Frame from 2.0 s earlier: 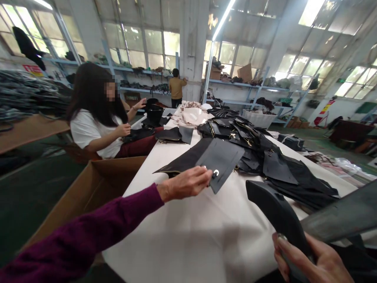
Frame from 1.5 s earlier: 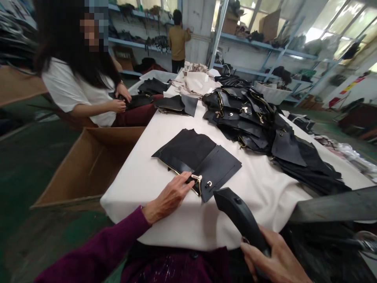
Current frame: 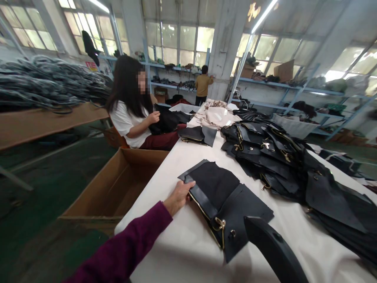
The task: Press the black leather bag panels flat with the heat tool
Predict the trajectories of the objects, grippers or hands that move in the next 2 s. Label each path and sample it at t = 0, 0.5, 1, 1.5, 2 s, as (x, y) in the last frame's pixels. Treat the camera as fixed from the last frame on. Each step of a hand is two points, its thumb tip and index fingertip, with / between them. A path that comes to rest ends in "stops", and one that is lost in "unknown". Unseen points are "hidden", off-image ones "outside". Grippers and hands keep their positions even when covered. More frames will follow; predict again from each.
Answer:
black handheld heat tool: hidden hidden outside (276, 268) (283, 235)
black leather bag panel with gold zipper: (223, 200) (233, 172) (203, 202) (200, 205) (201, 202)
left hand: (198, 181)/(192, 184) (217, 185)/(233, 182) (197, 237)/(213, 234) (193, 240)/(212, 236) (193, 242)/(212, 237)

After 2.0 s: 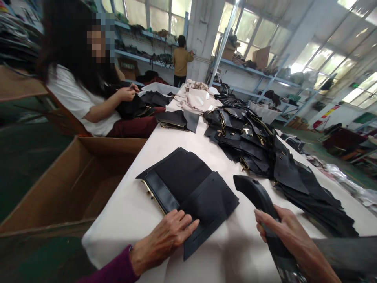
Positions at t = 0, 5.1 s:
black handheld heat tool: (265, 211) (249, 229)
black leather bag panel with gold zipper: (188, 190) (185, 124)
left hand: (182, 230)/(201, 222) (209, 194)/(202, 207)
right hand: (251, 210)/(258, 224) (249, 252)/(257, 263)

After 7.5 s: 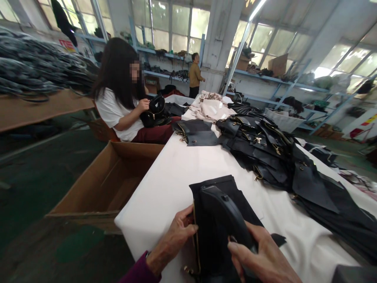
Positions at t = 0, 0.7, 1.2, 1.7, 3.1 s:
black handheld heat tool: (231, 219) (253, 227) (284, 263) outside (290, 245)
black leather bag panel with gold zipper: (221, 226) (224, 249) (224, 145) (207, 191) (204, 190)
left hand: (201, 230)/(208, 205) (203, 235)/(210, 204) (221, 158)/(241, 146) (210, 234)/(225, 231) (210, 231)/(223, 233)
right hand: (227, 239)/(230, 246) (247, 237)/(254, 254) unknown

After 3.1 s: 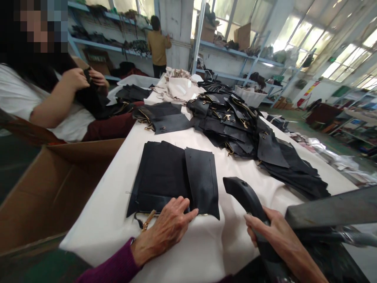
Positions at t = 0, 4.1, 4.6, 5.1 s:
black handheld heat tool: (253, 209) hidden hidden (220, 240)
black leather bag panel with gold zipper: (174, 179) (175, 168) (187, 146) (193, 179)
left hand: (184, 218)/(198, 214) (152, 160)/(156, 158) (187, 184)/(196, 182) (160, 227)/(171, 217)

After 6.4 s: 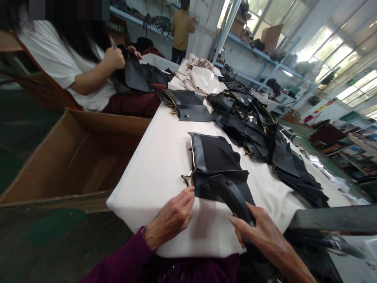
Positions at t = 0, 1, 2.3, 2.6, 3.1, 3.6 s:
black handheld heat tool: (239, 206) (279, 230) (264, 206) (276, 218) (281, 224) (278, 217)
black leather bag panel with gold zipper: (218, 167) (202, 164) (200, 162) (204, 162) (211, 163) (208, 162)
left hand: (189, 208)/(200, 200) (221, 176)/(216, 182) (220, 175)/(216, 181) (229, 184)/(234, 186) (231, 189)/(230, 190) (232, 184)/(236, 185)
right hand: (229, 216)/(237, 224) (274, 242)/(282, 257) (264, 217)/(266, 220) (278, 235)/(286, 249) (284, 245)/(292, 256) (279, 235)/(284, 241)

